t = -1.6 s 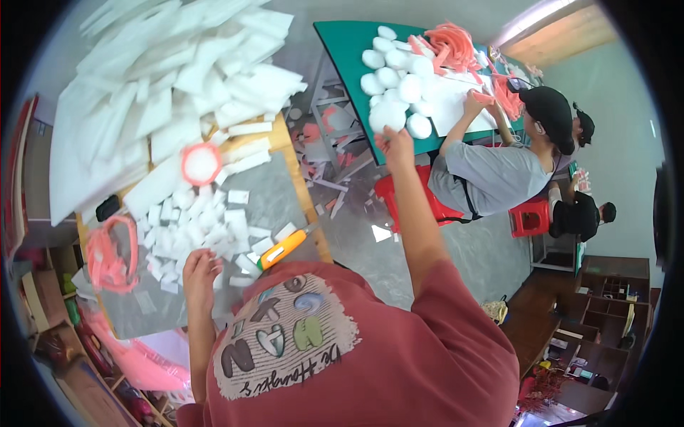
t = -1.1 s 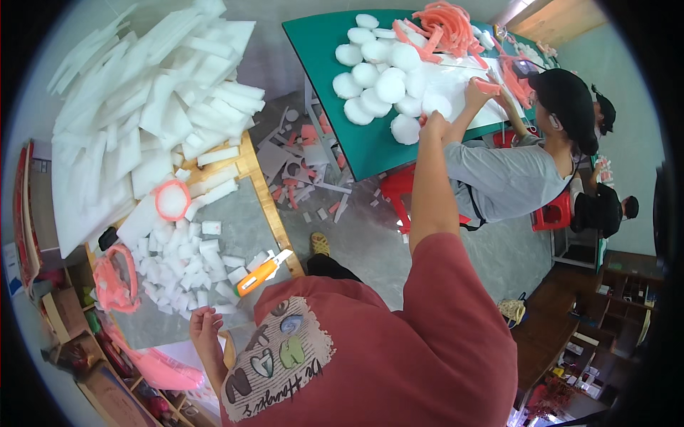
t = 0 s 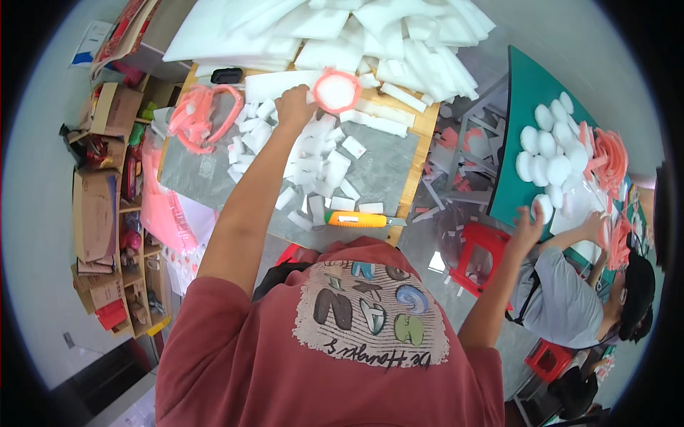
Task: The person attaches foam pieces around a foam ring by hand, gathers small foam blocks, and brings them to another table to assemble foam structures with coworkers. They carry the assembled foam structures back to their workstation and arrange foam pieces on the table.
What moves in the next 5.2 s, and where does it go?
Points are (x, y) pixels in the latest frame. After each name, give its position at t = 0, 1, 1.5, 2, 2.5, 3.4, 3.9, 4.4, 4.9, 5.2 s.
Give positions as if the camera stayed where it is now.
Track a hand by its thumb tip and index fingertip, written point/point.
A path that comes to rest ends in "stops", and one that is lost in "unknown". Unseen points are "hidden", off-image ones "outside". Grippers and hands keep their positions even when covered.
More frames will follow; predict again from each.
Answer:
pink foam ring strip: (337, 91) (285, 119) (288, 120) (287, 120) (294, 129) (304, 134) (291, 130) (295, 134) (294, 138) (290, 139)
white foam disc: (337, 91) (285, 119) (289, 119) (287, 119) (290, 127) (300, 132) (285, 129) (293, 132) (292, 137) (288, 135)
small white foam block: hidden (246, 142) (246, 144) (245, 138) (263, 163) (262, 169) (266, 169) (263, 167) (260, 166) (257, 175)
left hand: (319, 106)/(306, 92) (256, 142)/(258, 138) (250, 147)/(259, 137) (254, 145)/(257, 131) (273, 171)/(262, 146) (267, 181)/(271, 151) (270, 181)/(271, 152) (272, 175)/(258, 151) (264, 169)/(259, 161) (258, 169)/(258, 161)
right hand: (524, 208)/(533, 202) (261, 142)/(274, 133) (283, 134)/(277, 139) (283, 142)/(273, 148) (272, 137)/(301, 136) (280, 145)/(286, 151) (265, 154)/(273, 155) (272, 155)/(276, 156) (273, 158)/(274, 164) (273, 156)/(270, 166)

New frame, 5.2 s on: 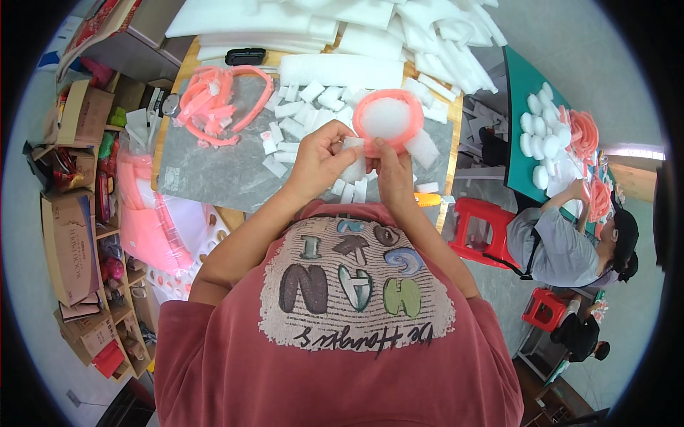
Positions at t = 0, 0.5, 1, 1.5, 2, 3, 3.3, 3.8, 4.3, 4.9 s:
pink foam ring strip: (388, 121) (402, 114) (395, 120) (388, 117) (421, 117) (371, 127) (377, 155) (388, 153) (383, 155) (371, 159)
white foam disc: (386, 117) (400, 113) (391, 119) (388, 115) (430, 114) (369, 120) (377, 136) (387, 158) (382, 165) hidden
small white foam block: (354, 159) (358, 141) (356, 152) (358, 168) (317, 160) hidden hidden hidden hidden hidden
small white foam block: hidden hidden hidden hidden (396, 87) (341, 132) (351, 151) (322, 121) hidden hidden
left hand: (354, 152)/(354, 143) (363, 146)/(360, 133) (365, 157)/(364, 141) (353, 157)/(362, 152) (320, 153)/(329, 153) (355, 142)/(339, 127) (355, 163)/(357, 152) (332, 126)/(313, 102) (346, 147)/(357, 134) (353, 160)/(353, 137)
right hand: (378, 137)/(367, 149) (374, 140)/(372, 140) (368, 147)/(370, 143) (392, 136)/(383, 147) (440, 130)/(426, 139) (376, 148)/(382, 122) (378, 162)/(367, 144) (404, 149)/(402, 131) (404, 162)/(402, 138) (362, 168)/(369, 150)

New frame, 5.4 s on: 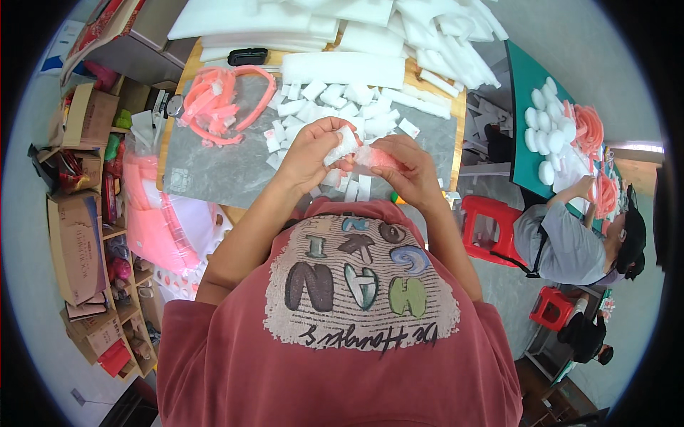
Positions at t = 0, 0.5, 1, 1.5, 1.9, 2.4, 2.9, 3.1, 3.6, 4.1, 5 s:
pink foam ring strip: (379, 158) (395, 157) (381, 143) (416, 148) (383, 150) (382, 147) (362, 139) (378, 139) (413, 141) (444, 136) (388, 166)
white foam disc: hidden (392, 162) (377, 155) (415, 149) (381, 154) (384, 158) hidden hidden hidden (401, 192) (401, 193)
small white foam block: (341, 146) (288, 99) hidden hidden hidden hidden hidden hidden hidden hidden hidden
small white foam block: hidden (349, 143) (347, 134) (302, 109) hidden hidden hidden hidden hidden hidden hidden
left hand: (343, 138)/(353, 130) (273, 89)/(282, 83) (353, 144)/(355, 130) (307, 113)/(311, 105) (367, 148)/(359, 135) (362, 156)/(359, 143) (355, 127)/(358, 127) (345, 120)/(356, 119) (353, 163)/(356, 143) (391, 194)/(411, 162) (385, 141)/(384, 147)
right hand: (375, 171)/(375, 151) (407, 152)/(408, 139) (391, 162)/(399, 138) (439, 143)/(434, 131) (386, 154)/(394, 133) (378, 145)/(390, 133) (377, 147)/(379, 136) (381, 143)/(376, 142) (393, 141)/(374, 141) (421, 129)/(400, 130) (408, 153)/(404, 154)

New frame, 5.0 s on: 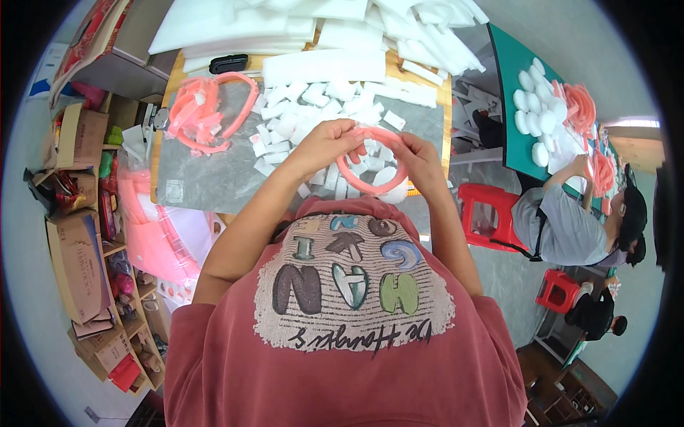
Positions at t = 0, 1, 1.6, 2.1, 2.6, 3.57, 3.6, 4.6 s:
pink foam ring strip: (373, 160) (363, 179) (365, 181) (364, 173) (358, 174) (298, 113) (308, 110) (246, 118)
left hand: (367, 135)/(367, 141) (369, 156)/(359, 148) (366, 142)/(363, 160) (351, 113)/(360, 138) (365, 139)/(358, 140) (279, 43)/(284, 57) (250, 32)/(256, 45) (185, 100)/(195, 89)
right hand: (392, 145)/(389, 147) (372, 156)/(381, 160) (371, 156)/(369, 161) (365, 139)/(364, 141) (367, 144)/(375, 148) (362, 104)/(366, 109) (368, 99)/(370, 102) (409, 165)/(410, 158)

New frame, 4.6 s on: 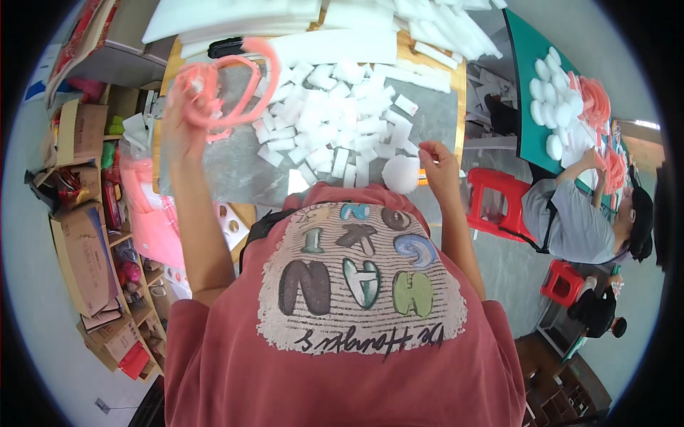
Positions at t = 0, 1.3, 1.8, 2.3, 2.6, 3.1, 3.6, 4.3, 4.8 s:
pink foam ring strip: (244, 107) (218, 170) stops
white foam disc: (401, 174) (399, 141) (453, 131) (470, 125) (527, 130) (528, 151) (574, 141) hidden hidden
left hand: (177, 92)/(187, 79) (312, 127)/(297, 99) (290, 111)/(275, 92) (351, 157)/(357, 135) (362, 183)/(377, 169) (369, 180)/(371, 155) (348, 180)/(333, 161) (363, 178)/(349, 165) (283, 119)/(251, 113)
right hand: (421, 153)/(422, 145) (404, 139)/(410, 126) (464, 129)/(460, 123) (481, 131)/(472, 119) (529, 141)/(517, 121) (517, 154)/(511, 149) (544, 138)/(539, 136) (550, 135)/(554, 131) (391, 143)/(411, 96)

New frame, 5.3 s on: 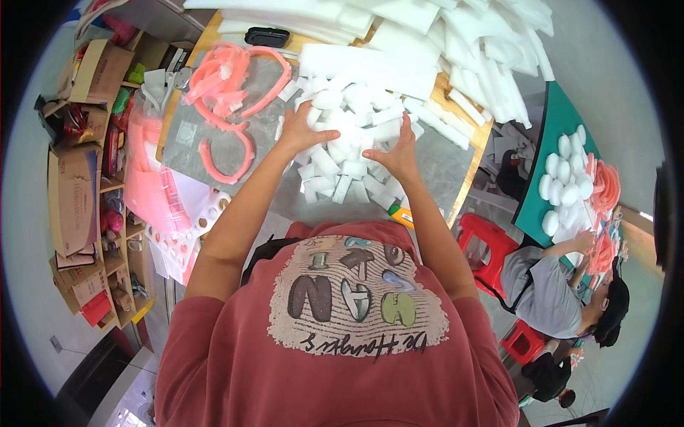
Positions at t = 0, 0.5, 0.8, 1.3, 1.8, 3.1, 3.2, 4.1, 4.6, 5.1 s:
bunch of small white foam blocks: (351, 123) (361, 120) (360, 111) (365, 112) (366, 121) (430, 196) (457, 227) (493, 387) (516, 397) (545, 381)
left hand: (337, 138)/(310, 102) (356, 138)/(341, 108) (353, 138)/(344, 108) (354, 130)/(350, 94) (356, 131)/(348, 84) (427, 203)/(436, 170) (454, 235)/(466, 200) (493, 387)/(504, 381) (516, 393)/(527, 389) (545, 381)/(551, 374)
right hand: (363, 155)/(407, 114) (362, 149)/(391, 114) (355, 147)/(382, 111) (351, 148)/(392, 102) (351, 159)/(394, 107) (407, 236)/(458, 192) (432, 265)/(479, 230) (487, 392)/(499, 387) (515, 400)/(519, 399) (543, 386)/(549, 380)

